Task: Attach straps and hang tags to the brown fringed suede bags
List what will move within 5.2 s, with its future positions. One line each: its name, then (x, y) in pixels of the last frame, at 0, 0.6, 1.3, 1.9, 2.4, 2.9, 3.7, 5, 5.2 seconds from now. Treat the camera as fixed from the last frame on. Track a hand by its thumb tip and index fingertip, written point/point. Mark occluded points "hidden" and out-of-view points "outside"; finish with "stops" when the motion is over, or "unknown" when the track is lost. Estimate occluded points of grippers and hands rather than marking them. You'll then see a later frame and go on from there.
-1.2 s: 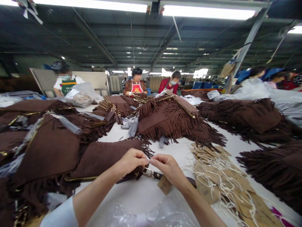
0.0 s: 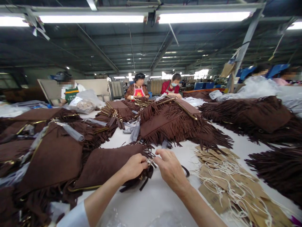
brown paper hang tag with white string: hidden (146, 203) (145, 203) (154, 193) (152, 181) (157, 177) (157, 179) (149, 180) (148, 163)
dark brown wrist strap with metal clasp: (178, 168) (163, 154) stops
left hand: (147, 164)/(145, 167) (148, 160)/(143, 165) (145, 170)/(147, 168) (131, 161)/(136, 164) (141, 156)/(144, 159) (143, 160)/(148, 155) (146, 167)/(148, 169) (141, 159)/(140, 155) (141, 158)/(141, 153)
right hand: (156, 161)/(153, 166) (153, 166)/(154, 172) (148, 170)/(148, 174) (152, 180)/(153, 179) (154, 171)/(152, 170) (150, 163)/(153, 169) (150, 163)/(154, 169) (150, 170)/(152, 171) (150, 162)/(154, 166)

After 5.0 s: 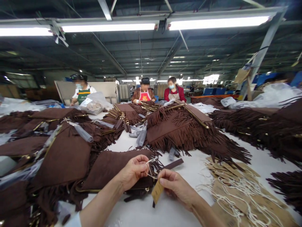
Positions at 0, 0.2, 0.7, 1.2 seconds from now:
brown paper hang tag with white string: (158, 190) (156, 171) (155, 172) (154, 180)
left hand: (149, 167)/(147, 162) (149, 165)/(149, 160) (144, 170)/(145, 149) (146, 176)/(153, 164)
right hand: (158, 180)/(160, 181) (159, 170)/(162, 176) (159, 173)/(162, 178) (155, 177)/(157, 182)

